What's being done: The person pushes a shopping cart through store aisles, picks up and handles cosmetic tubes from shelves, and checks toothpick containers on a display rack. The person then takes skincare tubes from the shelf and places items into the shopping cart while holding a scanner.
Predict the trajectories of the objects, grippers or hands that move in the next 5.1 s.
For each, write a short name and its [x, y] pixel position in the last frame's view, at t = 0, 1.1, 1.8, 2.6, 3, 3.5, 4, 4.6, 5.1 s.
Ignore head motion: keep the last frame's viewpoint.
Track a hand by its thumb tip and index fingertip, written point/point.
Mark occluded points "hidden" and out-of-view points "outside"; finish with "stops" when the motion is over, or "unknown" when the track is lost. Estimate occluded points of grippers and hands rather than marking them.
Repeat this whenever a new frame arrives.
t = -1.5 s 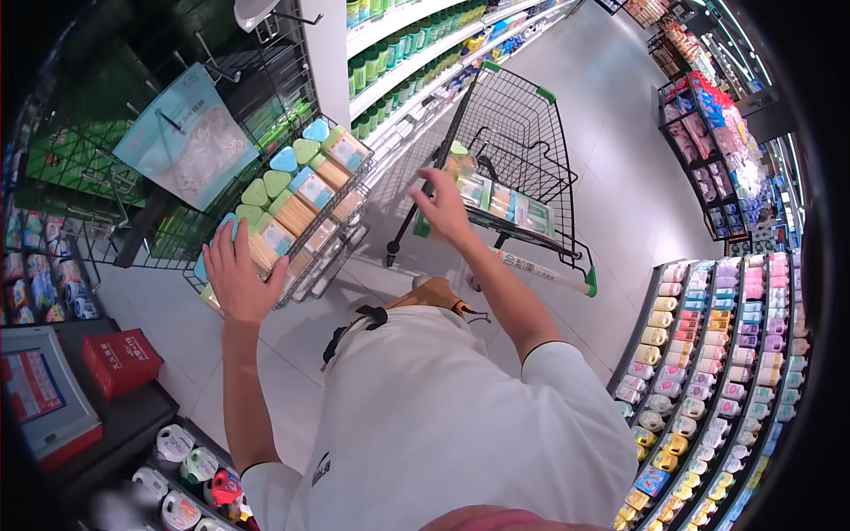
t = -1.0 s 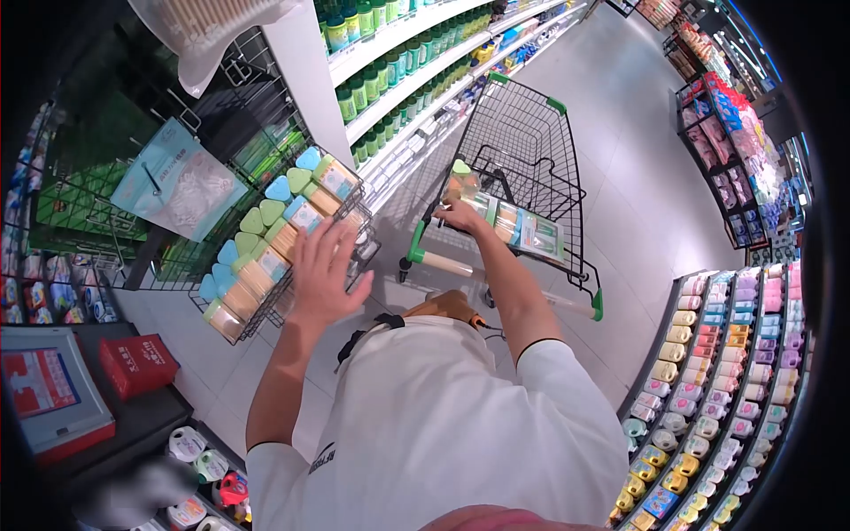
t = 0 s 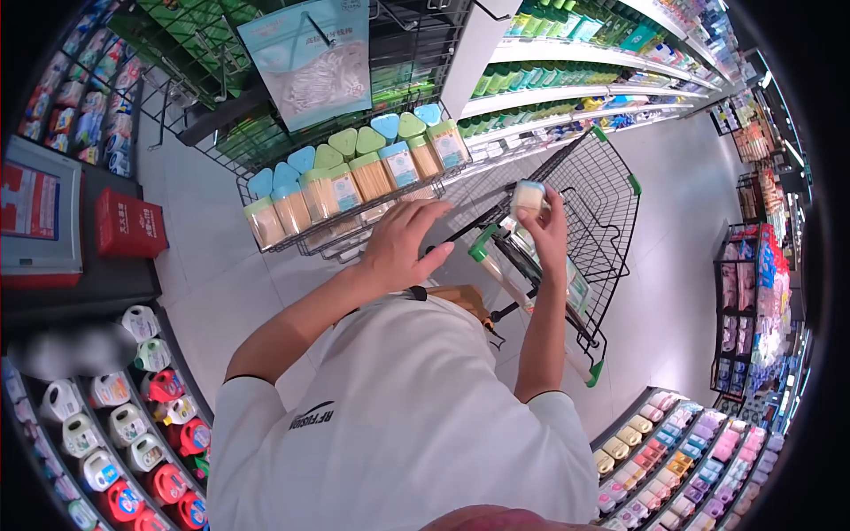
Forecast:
toothpick container with blue lid: [529, 199] [380, 158] [349, 171] [350, 178] stops
left hand: [445, 248]/[446, 207] [393, 240]/[373, 191] [373, 229]/[362, 194] [395, 239]/[399, 204] [470, 252]/[480, 226] [535, 252]/[551, 228] [533, 259]/[543, 232] [534, 262]/[540, 237] [525, 245]/[528, 229]
right hand: [518, 211]/[540, 187] [376, 194]/[377, 137] [363, 200]/[349, 152] [411, 226]/[421, 180] [471, 234]/[479, 202] [539, 235]/[549, 215] [537, 245]/[544, 230] [528, 247]/[538, 235] [532, 254]/[543, 242]

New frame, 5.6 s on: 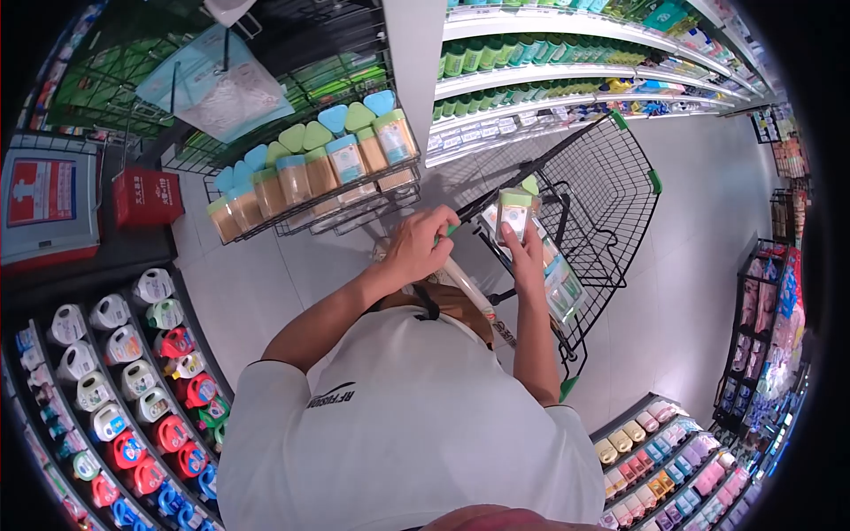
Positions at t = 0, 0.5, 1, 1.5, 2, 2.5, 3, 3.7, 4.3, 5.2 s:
toothpick container with green lid: [514, 216] [414, 186] [353, 152] [331, 156] [324, 161] [323, 163] [332, 162] stops
toothpick container with blue lid: hidden hidden hidden hidden hidden hidden hidden [535, 212] [533, 212] [493, 217]
left hand: [441, 238]/[451, 222] [396, 235]/[380, 182] [350, 231]/[319, 177] [333, 236]/[299, 181] [335, 233]/[302, 176] [352, 235]/[315, 181] [408, 248]/[393, 196] [490, 280]/[507, 259] [492, 271]/[502, 248] [482, 234]/[495, 225]
right hand: [505, 224]/[505, 214] [396, 209]/[403, 182] [331, 175]/[360, 125] [318, 177]/[335, 133] [311, 179]/[330, 139] [327, 184]/[337, 138] [393, 199]/[415, 152] [529, 222]/[547, 207] [527, 220]/[541, 205] [485, 253]/[506, 241]

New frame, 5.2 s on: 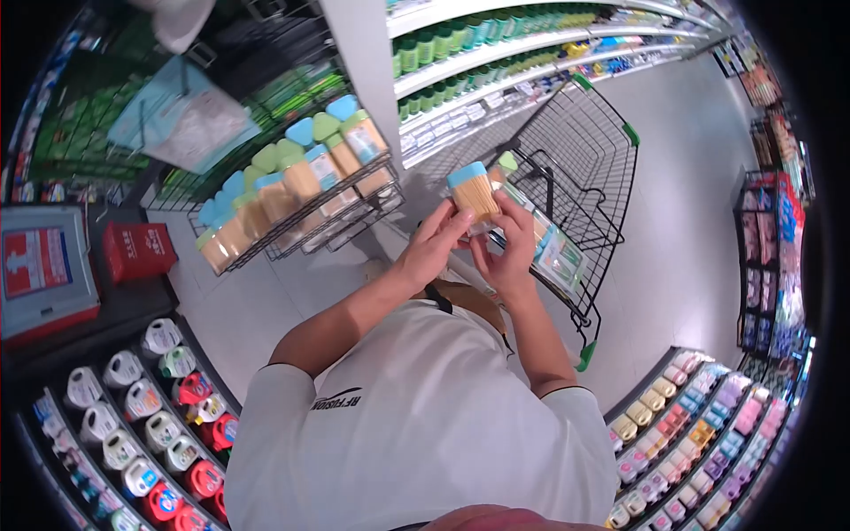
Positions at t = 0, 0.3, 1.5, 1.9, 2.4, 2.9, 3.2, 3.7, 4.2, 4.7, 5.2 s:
black wire shopping cart with green corners: [564, 206] [564, 206] [564, 206] [564, 206] [564, 206] [564, 206] [562, 194] [564, 190] [578, 190] [576, 182] [576, 182]
toothpick container with blue lid: [473, 192] [387, 199] [328, 157] stops
toothpick container with green lid: hidden hidden hidden hidden hidden [500, 179] [500, 179] [502, 174] [525, 185] [522, 166] [384, 167]
left hand: [464, 210]/[477, 200] [381, 213]/[395, 193] [290, 256]/[294, 231] [303, 255]/[305, 230] [353, 256]/[356, 250] [447, 246]/[450, 231] [459, 243]/[477, 226] [475, 224]/[483, 222] [485, 203]/[482, 203] [523, 170]/[522, 177] [382, 167]/[386, 150]
right hand: [472, 231]/[490, 212] [386, 246]/[401, 195] [333, 185]/[313, 130] [334, 188]/[311, 134] [347, 230]/[352, 212] [473, 216]/[470, 220] [509, 201]/[518, 190] [492, 182]/[504, 157] [515, 185]/[530, 168] [516, 198]/[543, 168] [393, 201]/[403, 128]

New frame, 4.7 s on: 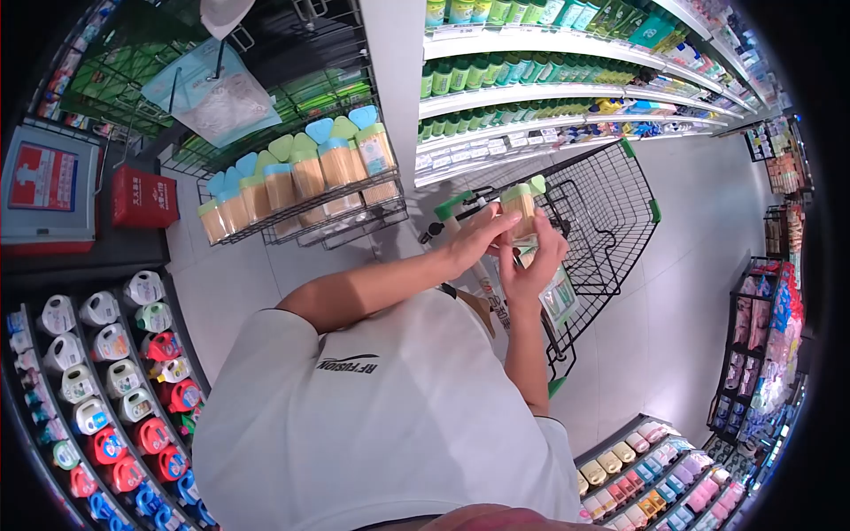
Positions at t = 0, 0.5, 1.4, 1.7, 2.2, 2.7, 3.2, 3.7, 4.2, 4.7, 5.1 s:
toothpick container with green lid: [518, 210] [386, 182] [354, 149] stops
toothpick container with green lid: [535, 187] [535, 187] [535, 187] [535, 187] [535, 187] [535, 187] [535, 187] [542, 184] [538, 188] [574, 202] [520, 239]
left hand: [517, 214]/[517, 220] [383, 182]/[392, 167] [336, 213]/[333, 157] [339, 219]/[337, 161] [336, 234]/[335, 176] [431, 263]/[440, 194] [497, 247]/[507, 210] [498, 246]/[504, 220] [506, 243]/[512, 220] [512, 243]/[519, 214] [518, 263]/[525, 212]
right hand: [506, 239]/[537, 216] [386, 216]/[410, 151] [358, 177]/[343, 123] [363, 180]/[345, 126] [356, 181]/[370, 130] [430, 218]/[428, 217] [530, 232]/[531, 241] [533, 192]/[557, 176] [535, 192]/[550, 181] [568, 211]/[588, 199] [525, 246]/[527, 219]

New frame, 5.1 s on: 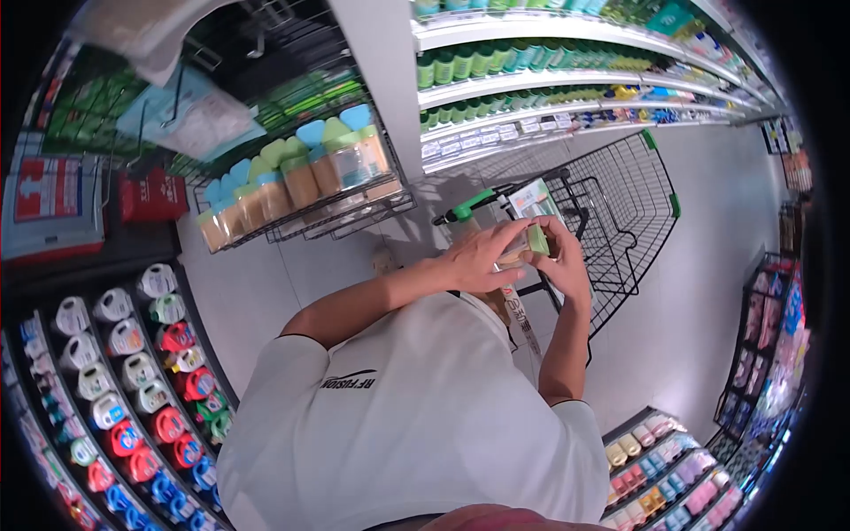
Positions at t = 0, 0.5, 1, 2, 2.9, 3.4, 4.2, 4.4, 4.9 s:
toothpick container with green lid: [523, 247] [416, 200] [346, 189] [326, 158] [326, 158] [326, 158] [326, 158] [326, 158] hidden
left hand: [520, 274]/[529, 220] [388, 212]/[386, 174] [312, 236]/[306, 194] [328, 277]/[337, 254] [435, 350]/[441, 347] [475, 370]/[477, 374] [549, 239]/[550, 223] [539, 240]/[535, 229] [563, 220]/[561, 215]
right hand: [527, 256]/[531, 226] [387, 241]/[404, 169] [311, 230]/[304, 164] [312, 219]/[305, 156] [480, 365]/[496, 349] [521, 401]/[536, 392] [581, 314]/[586, 317] [575, 314]/[581, 318] [592, 307]/[595, 310]

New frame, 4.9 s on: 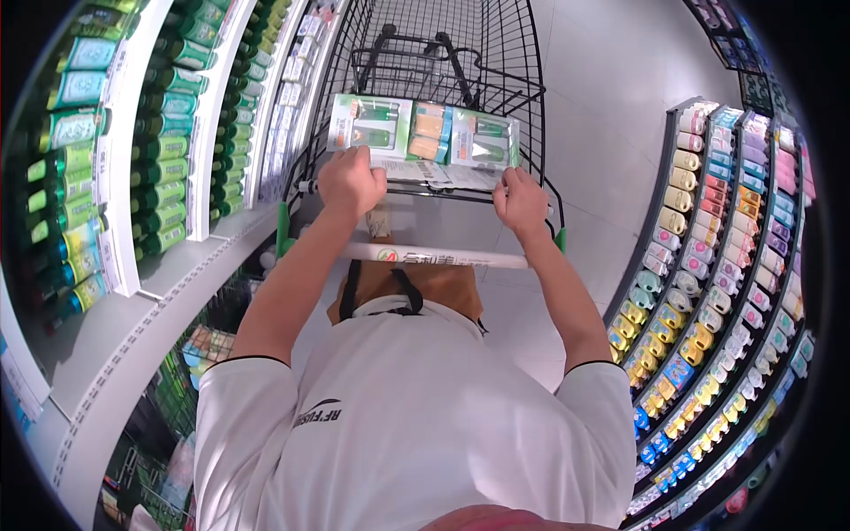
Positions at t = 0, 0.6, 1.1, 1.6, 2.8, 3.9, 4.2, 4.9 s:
black wire shopping cart with green corners: [432, 93] [467, 26] outside outside outside outside hidden hidden
left hand: [371, 166]/[364, 164] [399, 100]/[389, 92] [419, 33]/[409, 30] outside outside outside unknown
right hand: [500, 185]/[507, 181] [524, 138]/[531, 142] [538, 77]/[545, 83] [542, 24]/[549, 33] outside outside outside unknown

